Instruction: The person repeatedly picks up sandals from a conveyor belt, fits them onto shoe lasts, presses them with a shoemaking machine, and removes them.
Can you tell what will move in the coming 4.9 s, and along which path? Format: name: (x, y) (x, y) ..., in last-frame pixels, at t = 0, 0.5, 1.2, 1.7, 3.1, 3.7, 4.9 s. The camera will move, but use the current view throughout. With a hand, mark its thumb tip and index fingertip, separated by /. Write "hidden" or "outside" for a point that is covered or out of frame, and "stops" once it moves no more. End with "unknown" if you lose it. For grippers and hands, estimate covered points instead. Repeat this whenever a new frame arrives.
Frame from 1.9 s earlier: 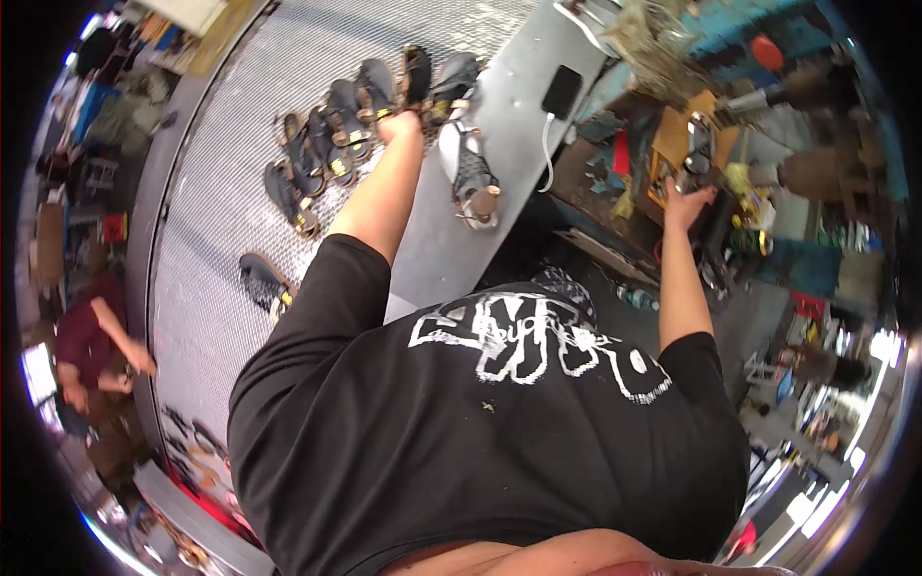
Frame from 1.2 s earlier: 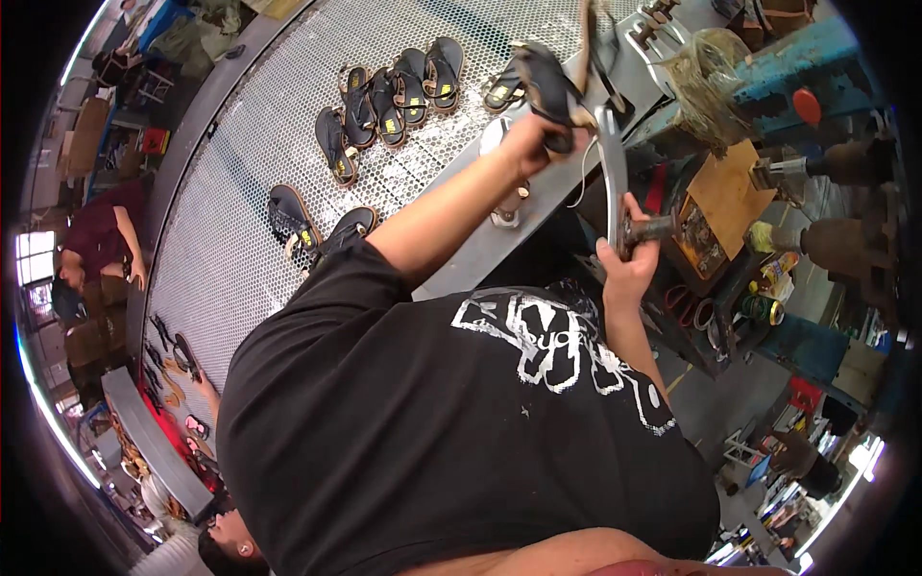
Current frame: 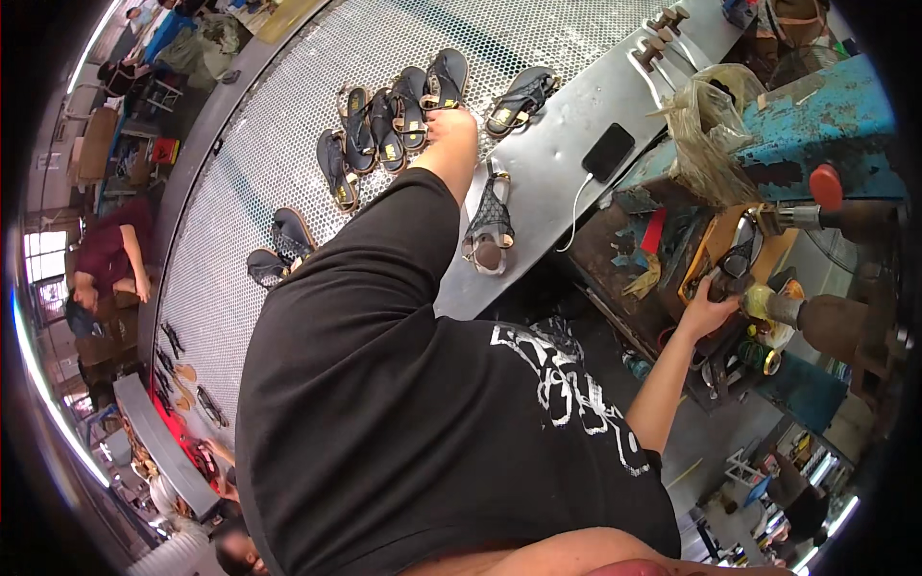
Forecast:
grey metal shoe last: (736, 256) (715, 273) (633, 316) (729, 258) (530, 318) (707, 293) (716, 288)
grey metal shoe last: (490, 219) (490, 219) (490, 219) (490, 219) (490, 219) (490, 219) (459, 230)
black thong sandal: (490, 219) (490, 219) (490, 219) (490, 219) (490, 219) (490, 219) (471, 233)
black thong sandal: (739, 251) (718, 266) (473, 10) hidden hidden hidden hidden
black thong sandal: (448, 81) (486, 166) (631, 298) (734, 251) (486, 47) hidden hidden
black thong sandal: (411, 107) (411, 107) (411, 107) (411, 107) (481, 168) (713, 291) (722, 279)
black thong sandal: (521, 99) (521, 99) (521, 99) (521, 99) (521, 99) (521, 99) (484, 80)
left hand: (461, 107)/(432, 120) (516, 240)/(526, 231) (619, 339)/(630, 302) (529, 210)/(539, 172) (511, 176)/(524, 176) (606, 338)/(623, 319) (478, 116)/(474, 102)
right hand: (711, 276)/(736, 288) (683, 280)/(715, 282) (587, 357)/(633, 331) (690, 275)/(721, 280) (541, 369)/(567, 332) (661, 309)/(702, 307) (452, 309)/(469, 261)

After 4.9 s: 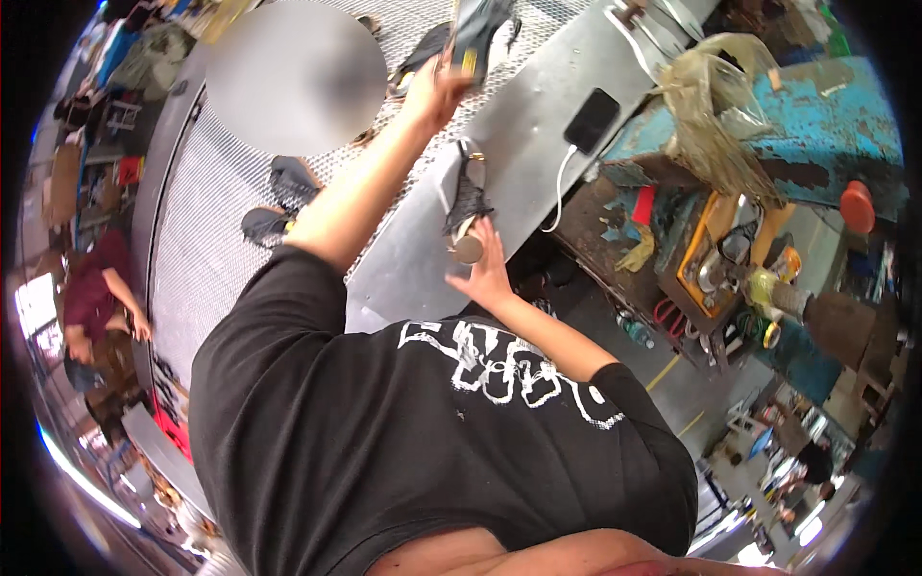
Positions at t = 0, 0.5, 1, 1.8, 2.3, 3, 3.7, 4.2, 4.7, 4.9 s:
grey metal shoe last: (726, 259) (726, 259) (726, 259) (726, 259) (586, 251) (467, 242) stops
grey metal shoe last: (462, 199) (519, 269) (687, 385) (717, 383) (721, 254) (722, 254) (520, 320) (649, 359) (716, 250) (717, 267)
black thong sandal: (467, 197) (495, 19) outside outside outside outside hidden hidden hidden hidden
black thong sandal: (732, 251) (732, 251) (732, 251) (732, 251) (593, 250) (466, 244) stops
black thong sandal: (357, 66) (357, 66) (357, 66) (357, 66) (357, 66) (357, 66) (357, 66) (357, 66) (357, 66) (358, 33)
black thong sandal: (339, 125) (339, 125) (339, 125) (339, 125) (339, 125) (339, 81) (465, 141) (641, 314) (718, 235) (721, 257)
black thong sandal: (478, 36) (441, 105) (667, 325) (686, 341) (698, 212) (730, 242) (533, 32) outside stops
left hand: (470, 75)/(464, 60) (460, 140)/(480, 131) (648, 348)/(662, 324) (672, 289)/(697, 249) (540, 303)/(553, 268) (372, 101)/(339, 116) (487, 192)/(507, 178) (614, 371)/(633, 329) (454, 134)/(437, 96) (420, 66)/(391, 32)
right hand: (455, 279)/(470, 228) (535, 303)/(555, 270) (619, 389)/(657, 375) (652, 379)/(687, 374) (671, 264)/(705, 255) (697, 263)/(728, 271) (535, 349)/(567, 311) (590, 366)/(633, 342) (673, 271)/(699, 269) (690, 278)/(709, 284)

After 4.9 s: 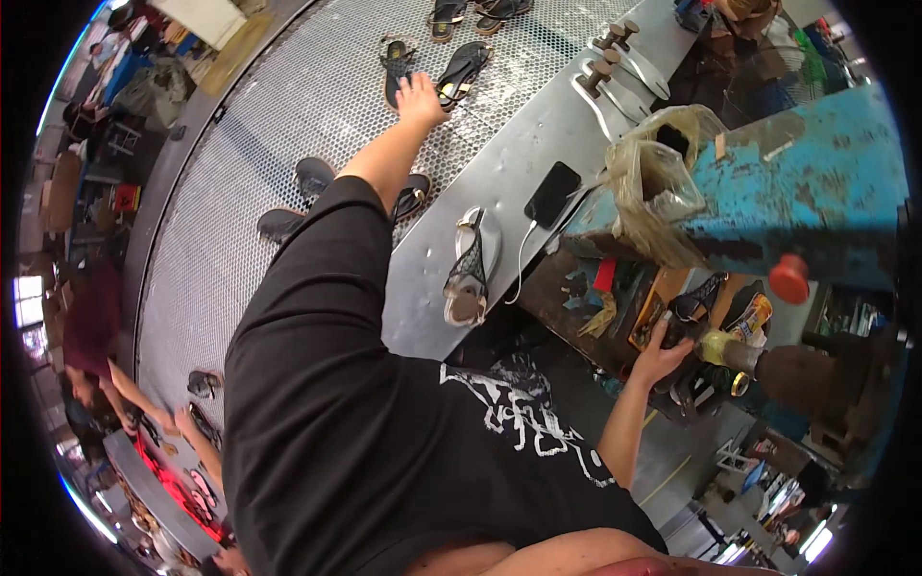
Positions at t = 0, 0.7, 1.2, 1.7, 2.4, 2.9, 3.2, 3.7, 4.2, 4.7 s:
grey metal shoe last: (691, 310) (641, 331) (502, 388) (559, 427) (619, 391) (687, 302) (691, 319) (678, 323) (513, 348) (594, 394)
black thong sandal: (398, 71) (365, 203) (487, 214) (541, 228) (615, 362) (692, 287) (697, 309) (686, 312) (552, 251) (434, 70)
black thong sandal: (696, 302) (652, 316) (472, 57) (472, 57) (472, 57) (472, 57) (472, 57) hidden hidden hidden
black thong sandal: (409, 197) (409, 197) (409, 197) (409, 197) (409, 197) (409, 197) (428, 181) (363, 132) (449, 341) (593, 384)
left hand: (444, 111)/(423, 75) (397, 255)/(403, 227) (502, 251)/(513, 257) (550, 271)/(550, 280) (590, 406)/(604, 377) (388, 222)/(374, 214) (423, 206)/(397, 185) (352, 145)/(353, 132) (477, 370)/(507, 340) (570, 415)/(579, 396)
right hand: (667, 323)/(684, 329) (611, 347)/(646, 339) (518, 426)/(537, 404) (556, 460)/(579, 442) (576, 414)/(611, 394) (649, 323)/(683, 319) (666, 336)/(690, 338) (649, 339)/(683, 332) (503, 382)/(536, 354) (552, 424)/(593, 400)

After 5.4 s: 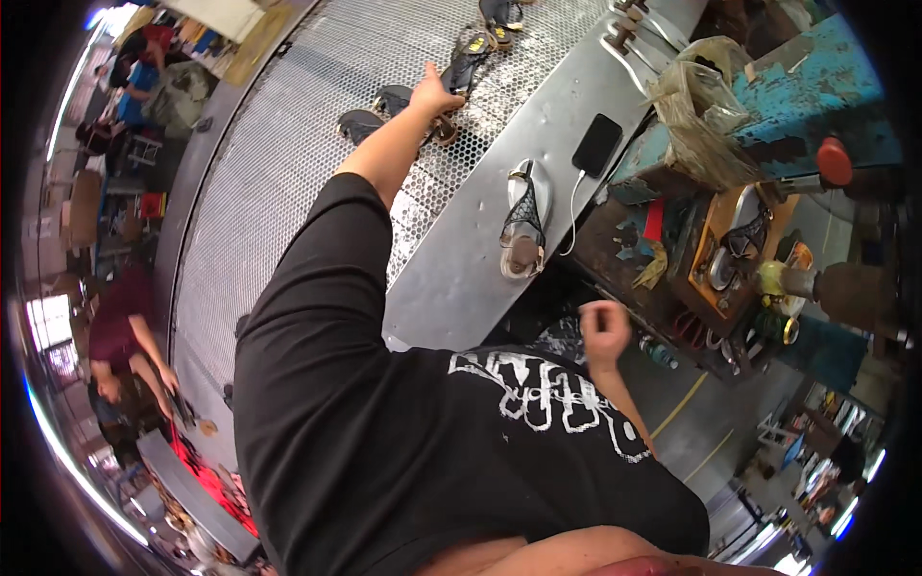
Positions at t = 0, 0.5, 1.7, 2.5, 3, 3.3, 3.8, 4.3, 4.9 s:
grey metal shoe last: (526, 220) (519, 216) (699, 369) (734, 246) (735, 250) (730, 257) (564, 297) (637, 357) (732, 256)
grey metal shoe last: (739, 238) (739, 238) (739, 238) (531, 278) (461, 275) stops
black thong sandal: (523, 219) (521, 218) (419, 15) (419, 15) (419, 15) (419, 15) (419, 15) hidden hidden
black thong sandal: (468, 60) (370, 136) (692, 346) (739, 240) (738, 243) (734, 248) (568, 268) (430, 54) hidden
black thong sandal: (745, 228) (745, 228) (745, 228) (540, 280) (465, 278) stops
black thong sandal: (399, 102) (399, 102) (399, 102) (399, 102) (399, 102) (418, 83) (529, 290) (631, 299) (735, 246)
left hand: (461, 102)/(425, 63) (351, 147)/(365, 133) (653, 380)/(672, 329) (515, 337)/(517, 300) (451, 151)/(475, 133) (463, 85)/(472, 78) (545, 311)/(564, 300) (635, 342)/(645, 310) (548, 333)/(565, 309)
right hand: (587, 313)/(596, 299) (498, 271)/(542, 244) (638, 388)/(685, 363) (689, 263)/(725, 266) (711, 269)/(744, 275) (703, 277)/(739, 279) (560, 325)/(599, 290) (596, 385)/(637, 354) (700, 278)/(733, 276)

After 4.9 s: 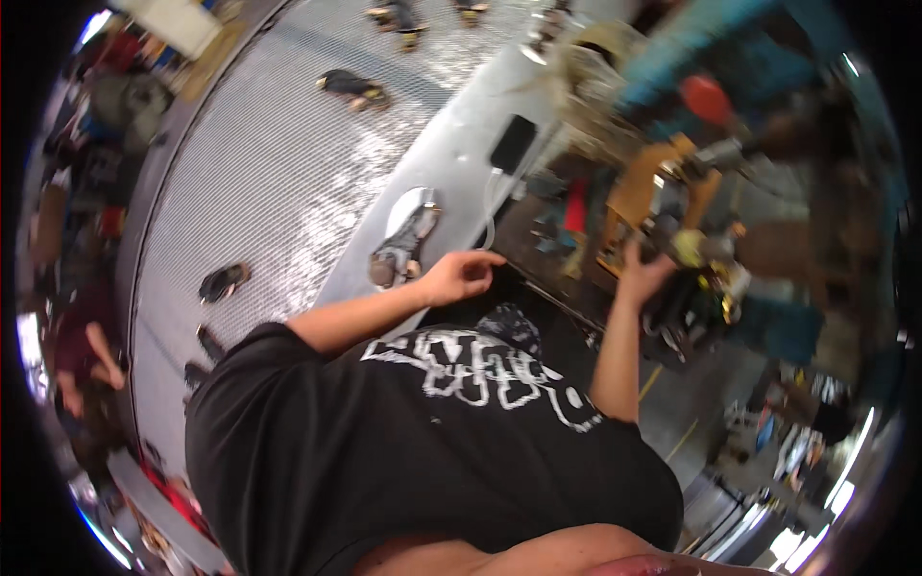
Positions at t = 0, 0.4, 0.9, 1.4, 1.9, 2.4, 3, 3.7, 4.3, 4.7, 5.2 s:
grey metal shoe last: (661, 213) (667, 232) (608, 277) (470, 296) (618, 263) (671, 215) (658, 225) (454, 311) (639, 217) (676, 210) (667, 211)
black thong sandal: (664, 204) (664, 218) (602, 268) (374, 57) (374, 57) hidden hidden hidden hidden hidden hidden
black thong sandal: (354, 89) (346, 79) (338, 162) (402, 163) (621, 251) (674, 205) (666, 209) (351, 70) stops
black thong sandal: (223, 282) (223, 282) (223, 282) (223, 282) (223, 282) (223, 282) (218, 259) (362, 207) (643, 226) (665, 216) (647, 216)
black thong sandal: (212, 346) (212, 346) (212, 346) (212, 346) (212, 346) (212, 346) (212, 346) (212, 346) (212, 346) (226, 331) (235, 324)
black thong sandal: (207, 379) (207, 379) (207, 379) (207, 379) (207, 379) (207, 379) (207, 379) (207, 379) (207, 379) (207, 379) (211, 351)
left hand: (486, 287)/(502, 264) (386, 103)/(401, 84) (379, 218)/(364, 182) (418, 196)/(434, 185) (561, 295)/(569, 272) (428, 279)/(428, 261) (234, 207)/(211, 186) (408, 205)/(427, 197) (530, 321)/(541, 295) (250, 339)/(242, 346) (236, 339)/(235, 352)
right hand: (634, 240)/(668, 239) (643, 242)/(674, 246) (577, 290)/(608, 280) (490, 360)/(503, 310) (580, 299)/(625, 283) (652, 241)/(679, 242) (626, 244)/(660, 246) (484, 374)/(494, 325) (600, 255)/(639, 243) (651, 229)/(679, 234) (637, 231)/(671, 238)

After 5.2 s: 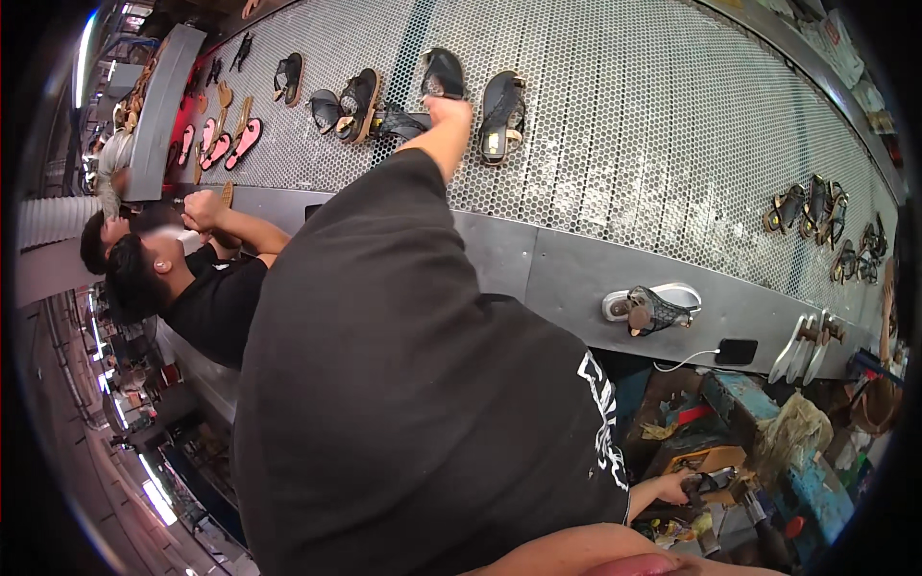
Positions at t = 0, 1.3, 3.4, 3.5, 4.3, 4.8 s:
grey metal shoe last: (709, 482) (699, 470) (660, 467) (660, 480) (706, 470) (711, 482)
black thong sandal: (715, 480) (834, 331) (834, 331) (834, 331) hidden hidden
black thong sandal: (444, 79) (706, 474) (763, 152) stops
black thong sandal: (357, 105) hidden (672, 477) (672, 492) (716, 510) (706, 509)
left hand: (461, 104)/(440, 104) (645, 450)/(658, 442) (639, 477)/(654, 464) (647, 482)/(654, 475) (607, 404)/(626, 402) (342, 142)/(328, 160)
right hand: (692, 468)/(690, 491) (674, 456)/(685, 480) (604, 476)/(637, 488) (612, 483)/(638, 494) (678, 456)/(685, 483) (695, 470)/(694, 494)

